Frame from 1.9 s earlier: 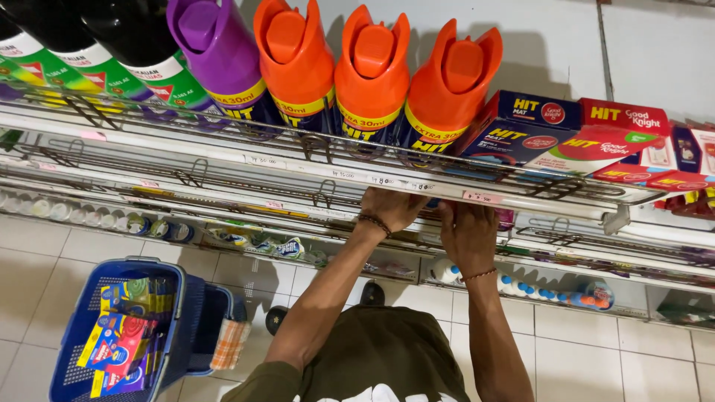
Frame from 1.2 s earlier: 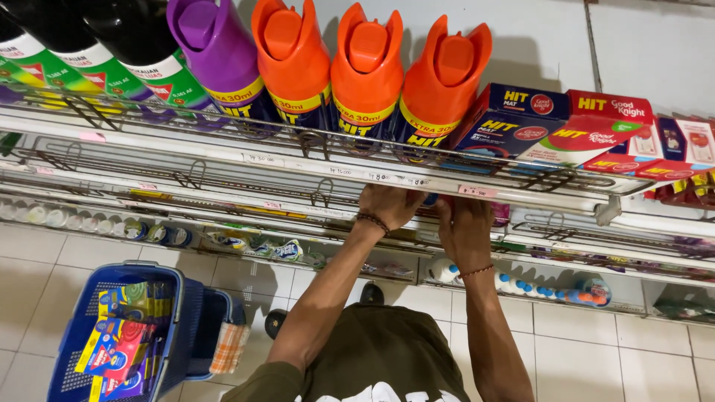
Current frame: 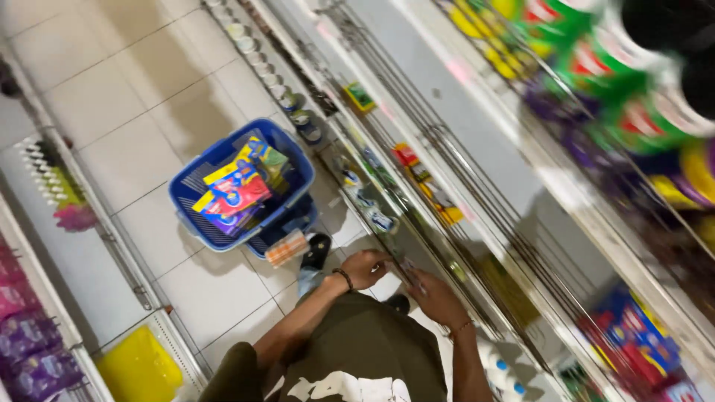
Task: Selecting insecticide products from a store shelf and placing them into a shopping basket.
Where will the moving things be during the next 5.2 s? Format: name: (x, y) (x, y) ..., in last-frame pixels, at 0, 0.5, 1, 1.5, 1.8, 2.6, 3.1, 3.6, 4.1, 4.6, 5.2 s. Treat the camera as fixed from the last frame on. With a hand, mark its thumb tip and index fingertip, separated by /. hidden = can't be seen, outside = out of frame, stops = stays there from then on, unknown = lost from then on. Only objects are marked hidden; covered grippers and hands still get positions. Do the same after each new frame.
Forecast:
red Baygon coil box: (237, 189) (237, 189) (265, 192) (272, 205) (277, 195) (467, 227) (650, 337) (666, 345) (653, 343) stops
left hand: (384, 270)/(394, 261) (281, 218)/(275, 206) (263, 210)/(240, 205) (260, 220)/(254, 218) (266, 212)/(260, 209) (428, 232)/(429, 212) (605, 314)/(616, 291) (626, 304)/(627, 294) (632, 306)/(626, 296) (630, 311)/(627, 299) (639, 315)/(628, 298)
right hand: (408, 287)/(409, 268) (301, 234)/(300, 224) (281, 209)/(296, 190) (290, 210)/(293, 205) (298, 207)/(301, 196) (479, 279)/(494, 266) (644, 398)/(669, 378) (702, 394)/(708, 381) (681, 378)/(680, 368) (683, 378)/(684, 372) (685, 378)/(673, 376)

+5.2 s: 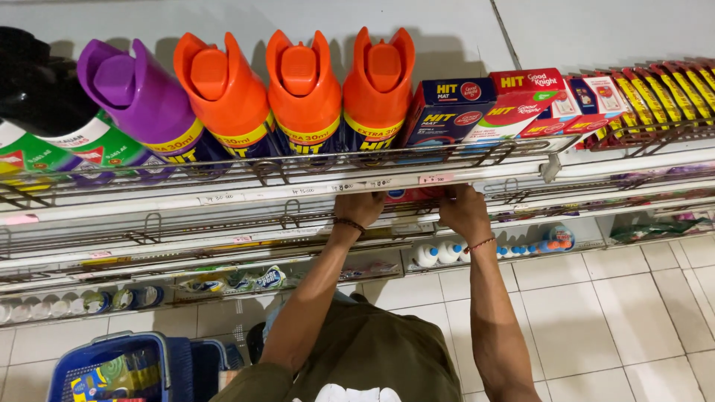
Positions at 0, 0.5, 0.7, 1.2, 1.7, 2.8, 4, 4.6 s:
red Baygon coil box: outside outside outside outside outside outside (149, 373) (170, 315)
left hand: (387, 189)/(375, 184) (387, 187)/(375, 185) (386, 184)/(376, 183) (363, 265)/(365, 253) (309, 298)/(313, 287) outside outside (136, 361)/(126, 356)
right hand: (441, 195)/(440, 199) (443, 196)/(438, 193) (445, 199)/(443, 186) (407, 286)/(395, 267) (328, 310)/(313, 297) (161, 396)/(146, 383) (149, 388)/(140, 369) (181, 338)/(178, 313)

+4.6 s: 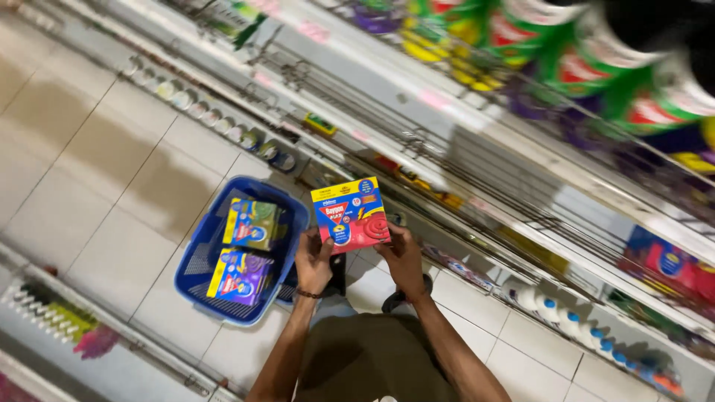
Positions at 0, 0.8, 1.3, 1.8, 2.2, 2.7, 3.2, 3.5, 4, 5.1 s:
red Baygon coil box: (351, 216) (575, 265) outside (685, 275) (683, 270) (673, 266) (683, 263) (684, 262) (695, 265) (698, 268)
left hand: (331, 240)/(323, 230) (534, 287)/(523, 263) (707, 267)/(708, 246) (646, 249)/(638, 225) (649, 247)/(638, 236) (645, 239)/(628, 233) (667, 240)/(649, 235) (667, 249)/(644, 240) (682, 268)/(657, 249) (395, 269)/(396, 262)
right hand: (376, 246)/(385, 225) (619, 326)/(635, 299) outside outside outside outside outside outside outside (411, 282)/(401, 260)

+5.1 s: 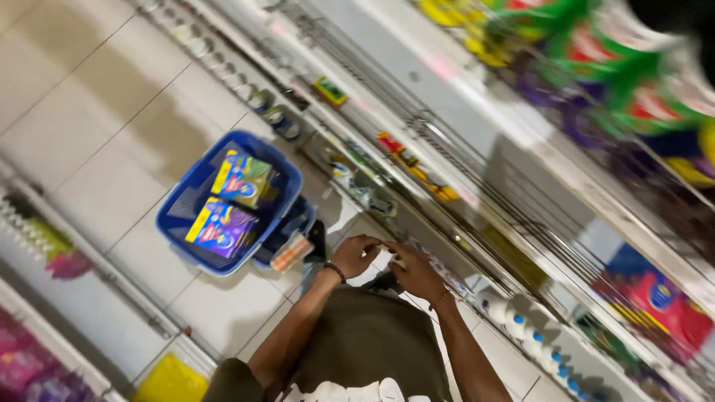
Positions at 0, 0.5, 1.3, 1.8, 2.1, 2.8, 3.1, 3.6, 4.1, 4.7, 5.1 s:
purple Baygon coil box: (222, 228) (222, 228) (233, 227) (229, 237) (221, 220) (401, 165) (539, 198) (605, 231) (580, 224) (579, 224) (582, 230)
left hand: (377, 250)/(380, 244) (272, 236)/(269, 230) (247, 246)/(240, 247) (231, 262)/(222, 260) (222, 252)/(212, 249) (363, 194)/(360, 178) (491, 205)/(494, 189) (569, 204)/(561, 196) (568, 210)/(557, 195) stops
right hand: (390, 265)/(385, 242) (292, 258)/(284, 245) (258, 238)/(258, 214) (253, 233)/(250, 221) (255, 224)/(249, 210) (433, 234)/(445, 196) (552, 271)/(579, 236) (623, 269)/(655, 246) (603, 245)/(610, 234) (605, 241)/(610, 241) (600, 250)/(637, 241)

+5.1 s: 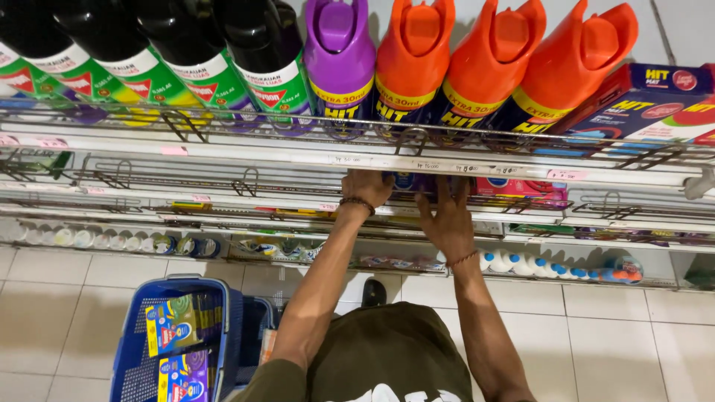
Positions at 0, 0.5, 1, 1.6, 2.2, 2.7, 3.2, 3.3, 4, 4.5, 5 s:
purple Baygon coil box: (183, 377) (183, 377) (183, 377) (183, 377) (193, 365) (207, 363) (203, 359) (208, 358) (193, 358) (210, 294) (312, 245)
left hand: (392, 177)/(382, 170) (355, 222)/(356, 208) (319, 314)/(318, 304) (220, 356)/(217, 346) (191, 378)/(191, 379) (200, 378)/(202, 378) (200, 372)/(202, 376) (200, 373)/(202, 375) (186, 386)/(179, 384) (186, 335)/(162, 322) (279, 284)/(261, 253)
right hand: (420, 197)/(441, 172) (387, 287)/(379, 265) (338, 322)/(323, 305) (231, 374)/(218, 364) (176, 368)/(164, 363) (199, 366)/(191, 357) (200, 373)/(193, 359) (206, 366)/(204, 356) (199, 344)/(196, 338) (236, 303)/(237, 289) (346, 285)/(345, 263)

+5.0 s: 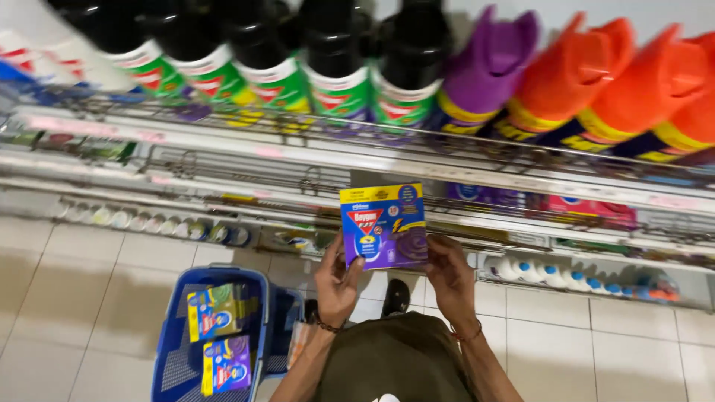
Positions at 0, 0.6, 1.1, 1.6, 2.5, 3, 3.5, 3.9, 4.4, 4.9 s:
purple Baygon coil box: (383, 227) (469, 199) (463, 196) (461, 194) (462, 188) (461, 185) (470, 182) stops
left hand: (362, 259)/(344, 229) (448, 194)/(441, 184) (456, 181)/(449, 175) (454, 187)/(445, 181) (455, 186)/(437, 181) (454, 185)/(438, 181) (434, 220)/(428, 190) (352, 298)/(348, 279) (277, 335)/(269, 320) (238, 363)/(228, 360)
right hand: (427, 265)/(427, 243) (512, 224)/(528, 192) (495, 201)/(499, 178) (490, 198)/(494, 177) (484, 198)/(496, 169) (481, 198)/(491, 171) (457, 246)/(471, 216) (392, 318)/(376, 301) (288, 349)/(271, 340) (242, 360)/(229, 354)

